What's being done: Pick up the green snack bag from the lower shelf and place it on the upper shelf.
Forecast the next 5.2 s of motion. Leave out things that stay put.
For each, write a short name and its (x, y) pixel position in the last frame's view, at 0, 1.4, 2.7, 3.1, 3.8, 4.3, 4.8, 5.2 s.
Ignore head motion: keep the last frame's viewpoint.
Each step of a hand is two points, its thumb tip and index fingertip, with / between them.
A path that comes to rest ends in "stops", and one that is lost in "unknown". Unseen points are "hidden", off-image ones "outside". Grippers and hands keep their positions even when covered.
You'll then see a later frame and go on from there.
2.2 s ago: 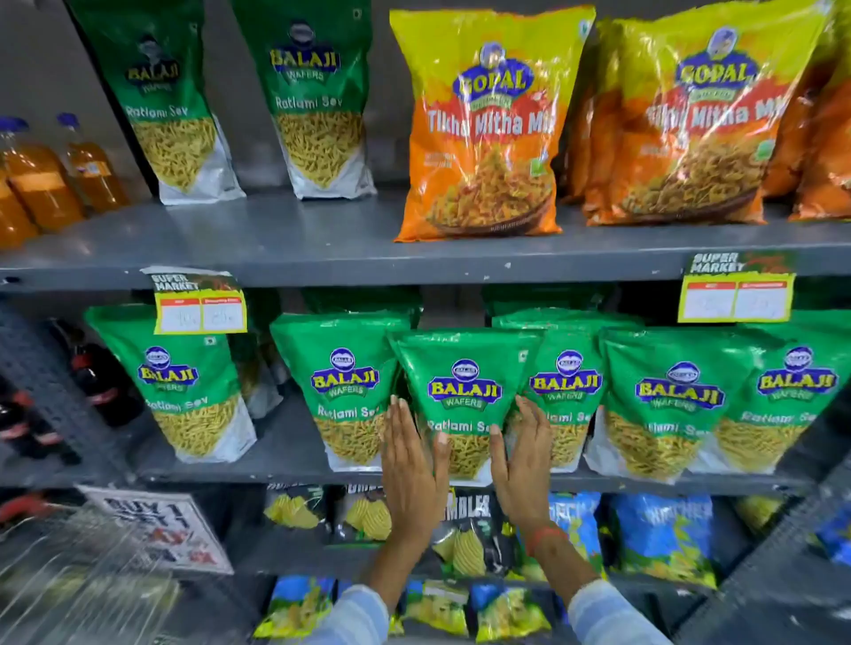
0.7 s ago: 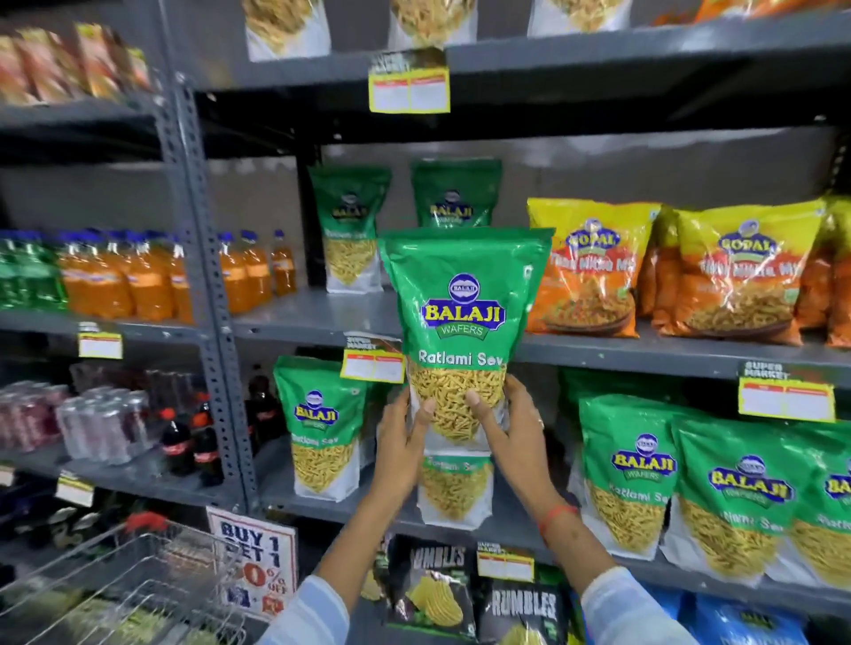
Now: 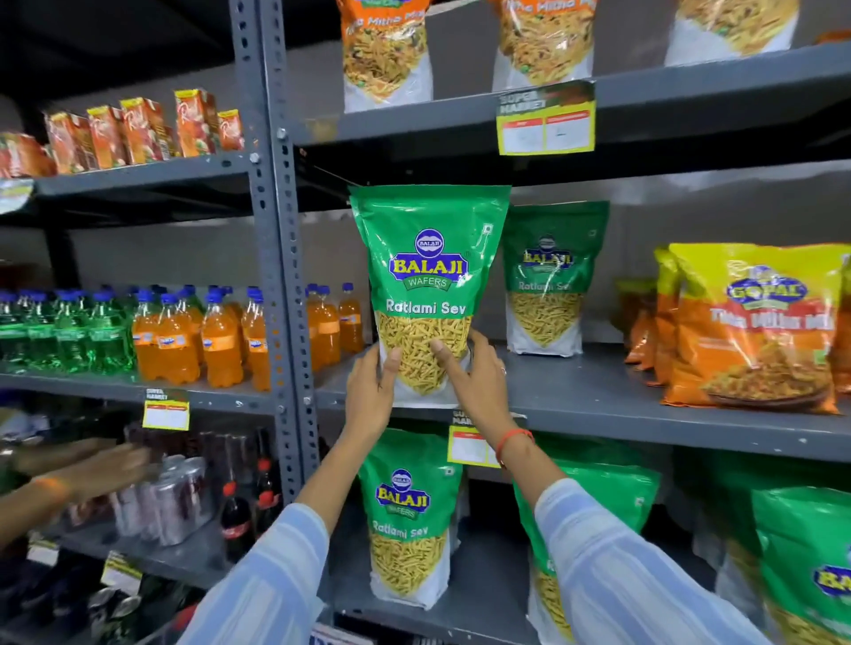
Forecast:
green Balaji Ratlami Sev bag: (427, 290) (395, 350) stops
green Balaji Ratlami Sev bag: outside outside outside outside (708, 342) (581, 289) (558, 287) (563, 359)
left hand: (398, 348)/(399, 342) (811, 569)/(719, 513) outside outside (710, 429)/(670, 401) (579, 342)/(569, 334) (553, 344)/(522, 329) (501, 453)/(455, 420)
right hand: (433, 343)/(461, 330) outside outside outside (758, 423)/(755, 400) (609, 331)/(628, 331) (603, 330)/(625, 324) (583, 455)/(569, 437)

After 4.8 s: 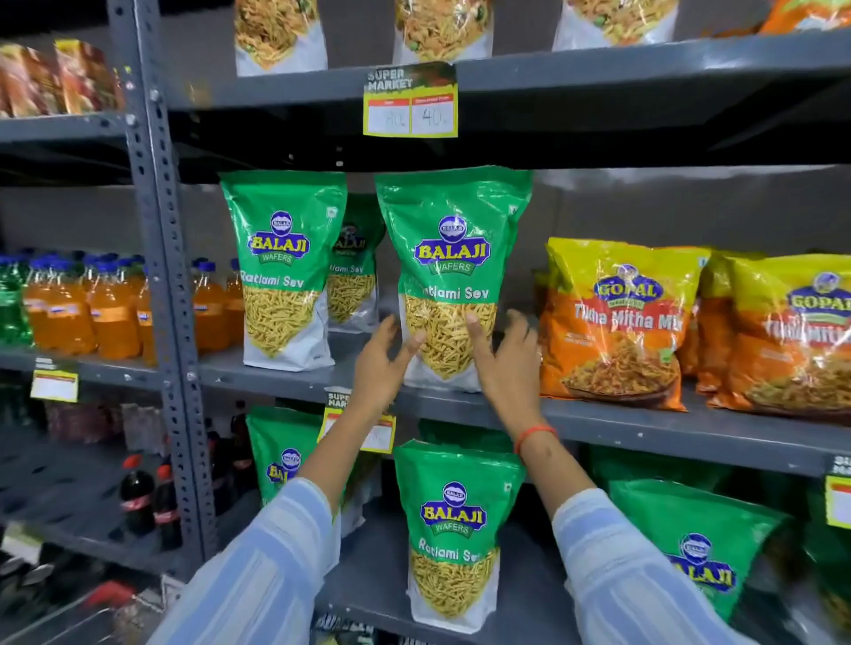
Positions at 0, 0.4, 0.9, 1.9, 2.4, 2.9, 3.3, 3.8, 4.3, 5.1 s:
green Balaji Ratlami Sev bag: (449, 277) (448, 351) stops
green Balaji Ratlami Sev bag: (289, 465) (289, 465) (301, 487) (311, 490) (305, 487) (286, 493) stops
green Balaji Ratlami Sev bag: (453, 535) (453, 535) (453, 535) (453, 535) (453, 535) (453, 535) (453, 535) (444, 501) (445, 510) (446, 523)
left hand: (424, 333)/(405, 316) (351, 438)/(320, 405) (277, 515)/(259, 493) (264, 514)/(292, 511) (273, 517)/(246, 484) (382, 530)/(366, 496) (439, 558)/(394, 519) (445, 579)/(437, 561) (447, 584)/(435, 554) (666, 619)/(580, 552)
right hand: (469, 321)/(502, 316) (418, 443)/(416, 425) (310, 532)/(354, 503) (288, 525)/(321, 512) (305, 516)/(356, 497) (408, 532)/(424, 504) (475, 566)/(522, 544) (450, 586)/(482, 556) (451, 581)/(483, 559) (693, 596)/(714, 567)

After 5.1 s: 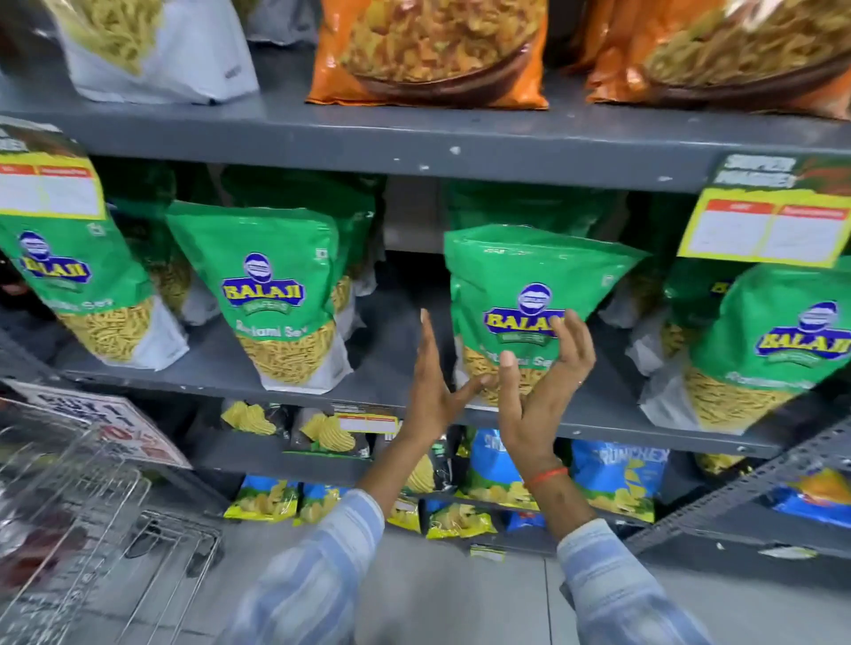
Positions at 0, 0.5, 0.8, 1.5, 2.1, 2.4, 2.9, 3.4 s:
green Balaji Ratlami Sev bag: (528, 317) (520, 323) (528, 322) (525, 324) (311, 310) stops
green Balaji Ratlami Sev bag: hidden hidden hidden hidden (808, 347) (777, 345) (758, 343) (773, 345)
left hand: (494, 367)/(428, 314) (520, 374)/(485, 350) (520, 372)/(489, 348) (523, 364)/(479, 336) (711, 401)/(644, 351) (757, 405)/(660, 352) (740, 394)/(698, 374) (773, 400)/(702, 371)
right hand: (514, 348)/(551, 316) (507, 382)/(531, 347) (517, 377)/(532, 350) (547, 369)/(573, 337) (761, 406)/(790, 370) (767, 402)/(811, 368) (760, 388)/(743, 361) (794, 387)/(746, 372)

